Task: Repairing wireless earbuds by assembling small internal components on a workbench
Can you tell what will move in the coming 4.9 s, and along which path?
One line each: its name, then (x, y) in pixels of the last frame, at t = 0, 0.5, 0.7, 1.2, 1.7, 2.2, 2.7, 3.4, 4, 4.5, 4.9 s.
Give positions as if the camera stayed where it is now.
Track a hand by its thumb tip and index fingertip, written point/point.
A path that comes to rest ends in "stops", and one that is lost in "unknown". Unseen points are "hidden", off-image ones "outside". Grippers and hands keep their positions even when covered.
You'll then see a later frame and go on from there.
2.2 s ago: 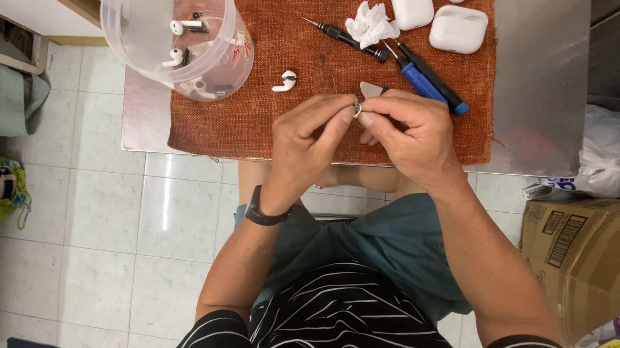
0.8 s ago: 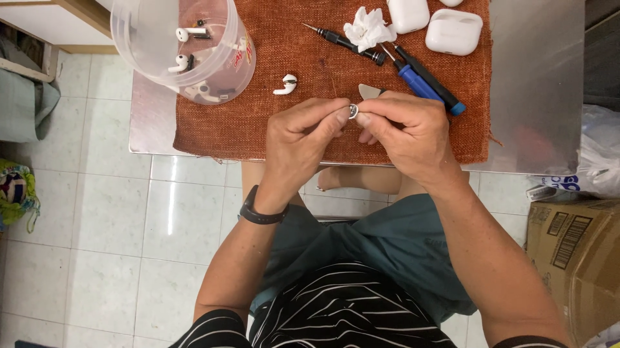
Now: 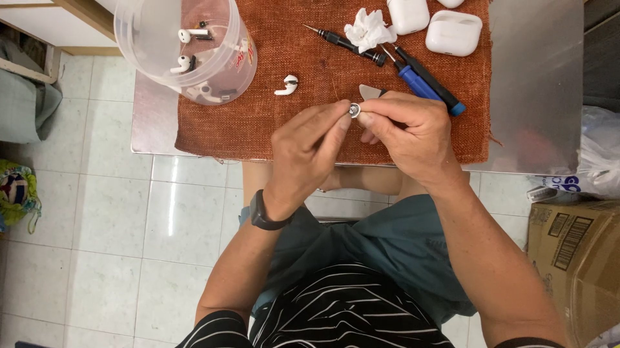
open white earbud body: (356, 110) (357, 113) (357, 112) (355, 112) (354, 112) (352, 116) (352, 116) (359, 111) (354, 112) (355, 108) (363, 99)
left hand: (344, 115)/(352, 97) (351, 122)/(355, 104) (351, 121)/(355, 102) (346, 118)/(350, 100) (349, 118)/(351, 104) (355, 126)/(357, 112) (351, 128)/(359, 103) (354, 119)/(362, 115) (339, 107)/(355, 82) (339, 114)/(365, 88) (335, 116)/(357, 78)
right hand: (363, 111)/(355, 112) (363, 113)/(355, 116) (364, 111)/(355, 114) (363, 114)/(355, 114) (363, 114)/(355, 116) (360, 115)/(353, 117) (362, 115)/(355, 117) (366, 114)/(359, 115) (367, 113)/(360, 115) (366, 110)/(357, 112) (375, 103)/(363, 101)

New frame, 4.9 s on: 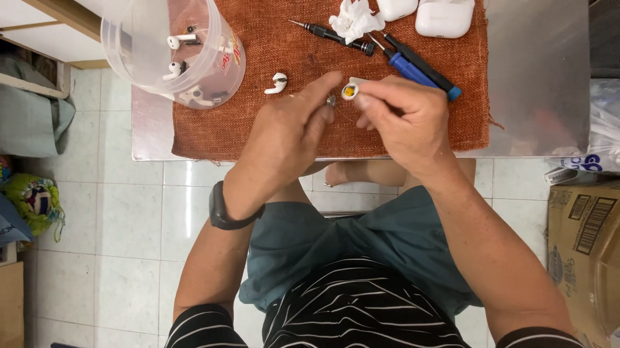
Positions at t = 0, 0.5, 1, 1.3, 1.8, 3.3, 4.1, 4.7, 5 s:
open white earbud body: (350, 92) (342, 102) (330, 117) (339, 108) (359, 92) (361, 93) (361, 101) (361, 106) (363, 106)
small silver button battery: (331, 100) (331, 108) (330, 115) (329, 119) (329, 119) (335, 121) (359, 101) stops
left hand: (324, 111)/(342, 71) (329, 120)/(335, 69) (316, 137)/(315, 91) (298, 134)/(304, 126) (202, 87)/(226, 88) (338, 125)/(328, 127) (358, 109)/(356, 91) (364, 118)/(364, 92) (363, 116)/(370, 94)
right hand: (363, 94)/(350, 93) (355, 104)/(348, 102) (345, 116)/(341, 114) (351, 109)/(347, 107) (371, 91)/(365, 90) (371, 91)/(364, 86) (368, 97)/(360, 97) stops

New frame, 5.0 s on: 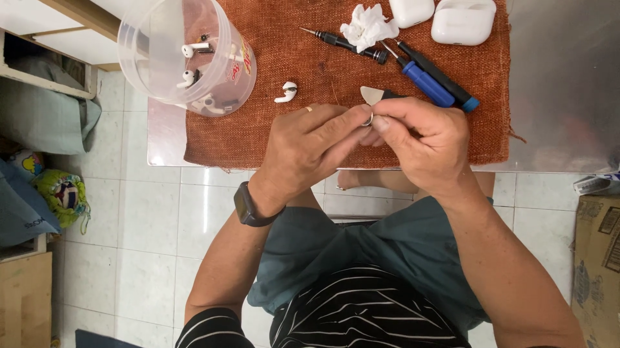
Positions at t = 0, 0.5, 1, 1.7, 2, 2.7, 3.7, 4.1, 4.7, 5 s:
open white earbud body: (369, 119) (375, 119) (375, 122) (377, 129) stops
left hand: (369, 130)/(376, 109) (366, 131)/(378, 108) (370, 131)/(376, 114) (378, 137)/(383, 122) (368, 135)/(382, 120) (363, 119)/(374, 112) (362, 143)/(377, 115) (361, 144)/(374, 133) (355, 137)/(371, 117) (361, 140)/(367, 124)
right hand: (377, 114)/(367, 112) (378, 116)/(370, 119) (380, 120)/(371, 123) (384, 124)/(377, 123) stops

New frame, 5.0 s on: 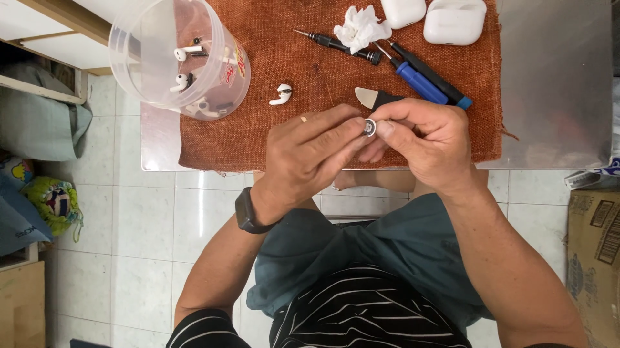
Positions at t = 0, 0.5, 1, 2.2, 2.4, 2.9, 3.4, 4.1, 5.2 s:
open white earbud body: (370, 128) (368, 127) (365, 128) (366, 125) (365, 127) (367, 124) (368, 121) (367, 121) (372, 111)
small silver button battery: (368, 128) (365, 126) (359, 128) (365, 126) (364, 127) (365, 124) (368, 121) (367, 121) (372, 110)
left hand: (358, 140)/(364, 123) (360, 131)/(368, 119) (355, 125)/(361, 128) (366, 132)/(362, 128) (352, 126)/(356, 104) (362, 123)/(367, 116) (360, 121)/(368, 118) (358, 117)/(365, 114) (379, 115)/(376, 109)
right hand: (379, 124)/(370, 121) (375, 124)/(367, 122) (373, 123)/(365, 124) (375, 121)/(367, 119) (375, 124)/(365, 123) (376, 122)/(367, 121) (379, 118)/(371, 116) (379, 118)/(370, 114) (380, 111)/(371, 103)

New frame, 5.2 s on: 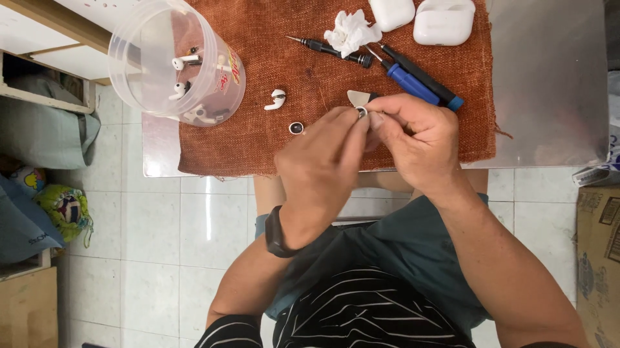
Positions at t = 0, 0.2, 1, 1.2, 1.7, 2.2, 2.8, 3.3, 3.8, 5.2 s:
small silver button battery: (360, 113) (331, 103) (350, 113) (354, 116) (360, 118) (357, 117) (363, 115) (363, 115) stops
left hand: (368, 118)/(364, 111) (332, 112)/(333, 102) (357, 124)/(356, 118) (365, 123)/(363, 105) (375, 130)/(361, 112) (360, 124)/(355, 106) (367, 126)/(359, 100) (364, 126)/(359, 104) (366, 124)/(357, 102) (302, 133)/(298, 115)

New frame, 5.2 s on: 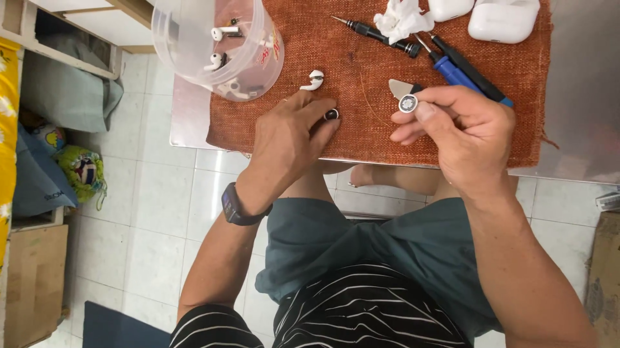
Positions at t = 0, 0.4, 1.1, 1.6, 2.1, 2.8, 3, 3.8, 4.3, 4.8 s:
open white earbud body: (409, 103) (402, 108) (404, 109) (402, 107) (411, 105) (407, 109) (406, 110) (402, 113) (391, 107) (388, 106)
round white earbud cap with black inside: (331, 115) (338, 111) (404, 105) (403, 105) (408, 101) (401, 107) (400, 108) (398, 114) (388, 107) (383, 105)
left hand: (335, 121)/(334, 101) (348, 108)/(348, 104) (396, 114)/(408, 90) (404, 113)/(401, 103) (405, 107)/(408, 92) (398, 126)/(399, 99) (396, 124)/(400, 103) (403, 120)/(409, 97) (395, 117)/(406, 98) (392, 114)/(399, 91)
right hand: (417, 104)/(408, 101) (410, 106)/(402, 105) (410, 107)/(401, 104) (414, 108)/(404, 107) (418, 107)/(407, 107) (415, 109)/(408, 107) (415, 108)/(407, 109) (418, 106)/(403, 115) (401, 108)/(390, 114) (402, 98)/(386, 110)

